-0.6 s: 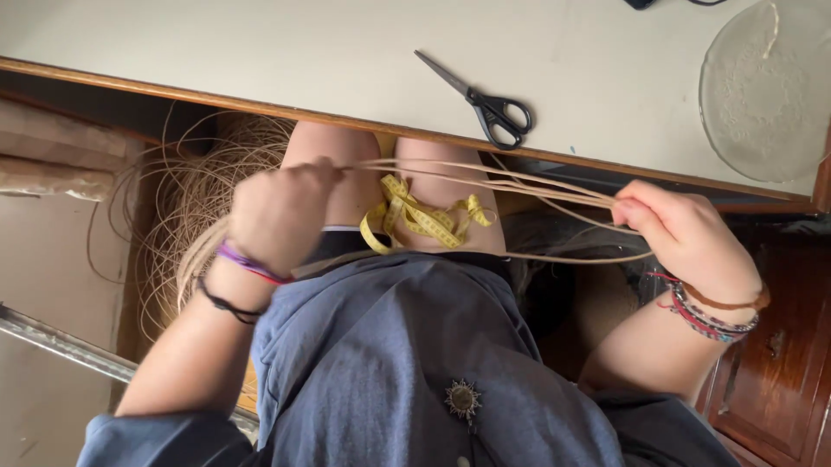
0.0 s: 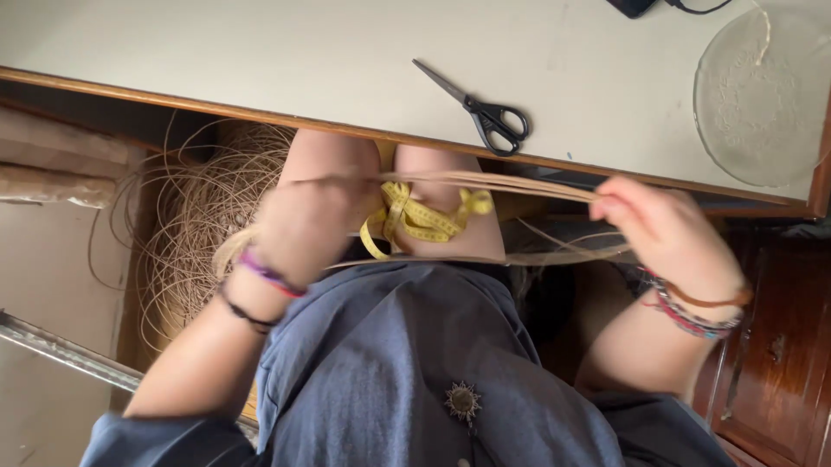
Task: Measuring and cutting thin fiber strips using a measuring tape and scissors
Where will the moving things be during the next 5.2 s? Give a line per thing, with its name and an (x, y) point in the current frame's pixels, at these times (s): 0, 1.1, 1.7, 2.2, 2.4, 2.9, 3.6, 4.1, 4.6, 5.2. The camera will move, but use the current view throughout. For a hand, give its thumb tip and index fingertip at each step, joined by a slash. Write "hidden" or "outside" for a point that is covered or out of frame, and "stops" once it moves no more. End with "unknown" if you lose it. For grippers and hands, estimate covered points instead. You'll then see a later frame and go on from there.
black-handled scissors: (479, 110) (479, 110) (479, 110) (479, 110) (479, 110) (479, 110) (479, 110) (471, 132) (479, 231) (467, 221)
bundle of thin tan fiber strips: (454, 179) (357, 243) (349, 236) (386, 210) (353, 231) (396, 234) (349, 250) (371, 212) (371, 200) (414, 238)
left hand: (352, 198)/(358, 208) (488, 258)/(470, 212) (468, 250)/(456, 203) (385, 232)/(382, 188) (451, 236)/(438, 229) (432, 238)/(404, 181) (458, 216)/(456, 225) (402, 198)/(402, 220) (394, 191)/(397, 210) (440, 244)/(445, 266)
right hand: (607, 203)/(597, 213) (496, 232)/(476, 223) (474, 233)/(490, 234) (510, 212)/(505, 214) (470, 228)/(449, 215) (473, 228)/(463, 226) (470, 201)/(453, 197) (497, 160)/(489, 113) (479, 264)/(465, 239) (469, 257)/(465, 257)

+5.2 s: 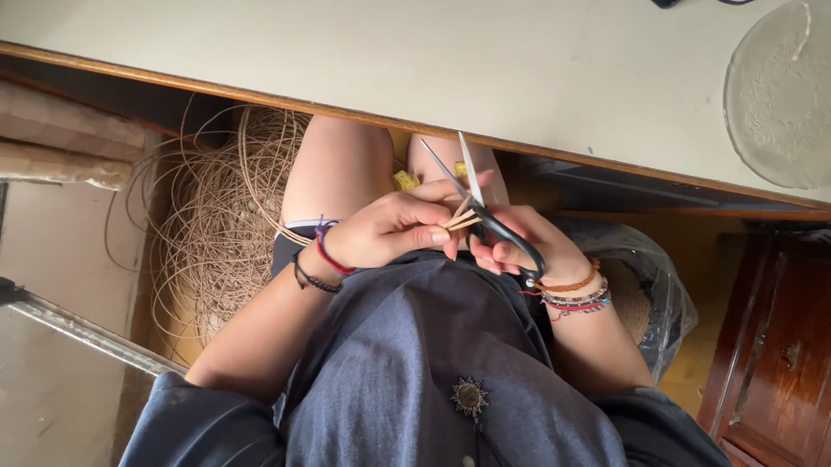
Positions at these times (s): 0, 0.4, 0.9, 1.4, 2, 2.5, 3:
black-handled scissors: (484, 214) (509, 146) (506, 96) stops
bundle of thin tan fiber strips: (428, 230) (422, 198) (418, 194) (426, 141) (444, 143) (425, 166) (413, 179)
left hand: (456, 236)/(460, 260) (435, 201)/(442, 216) (431, 196)/(441, 212) (431, 147)/(455, 148) (448, 151)/(473, 154) (466, 242)/(442, 249) (404, 182)/(397, 186)
right hand: (484, 251)/(479, 251) (514, 203)/(520, 143) (527, 120)/(522, 104) (498, 167)/(476, 170) (455, 166)/(440, 151) (435, 175)/(445, 168) (428, 169)/(447, 171)

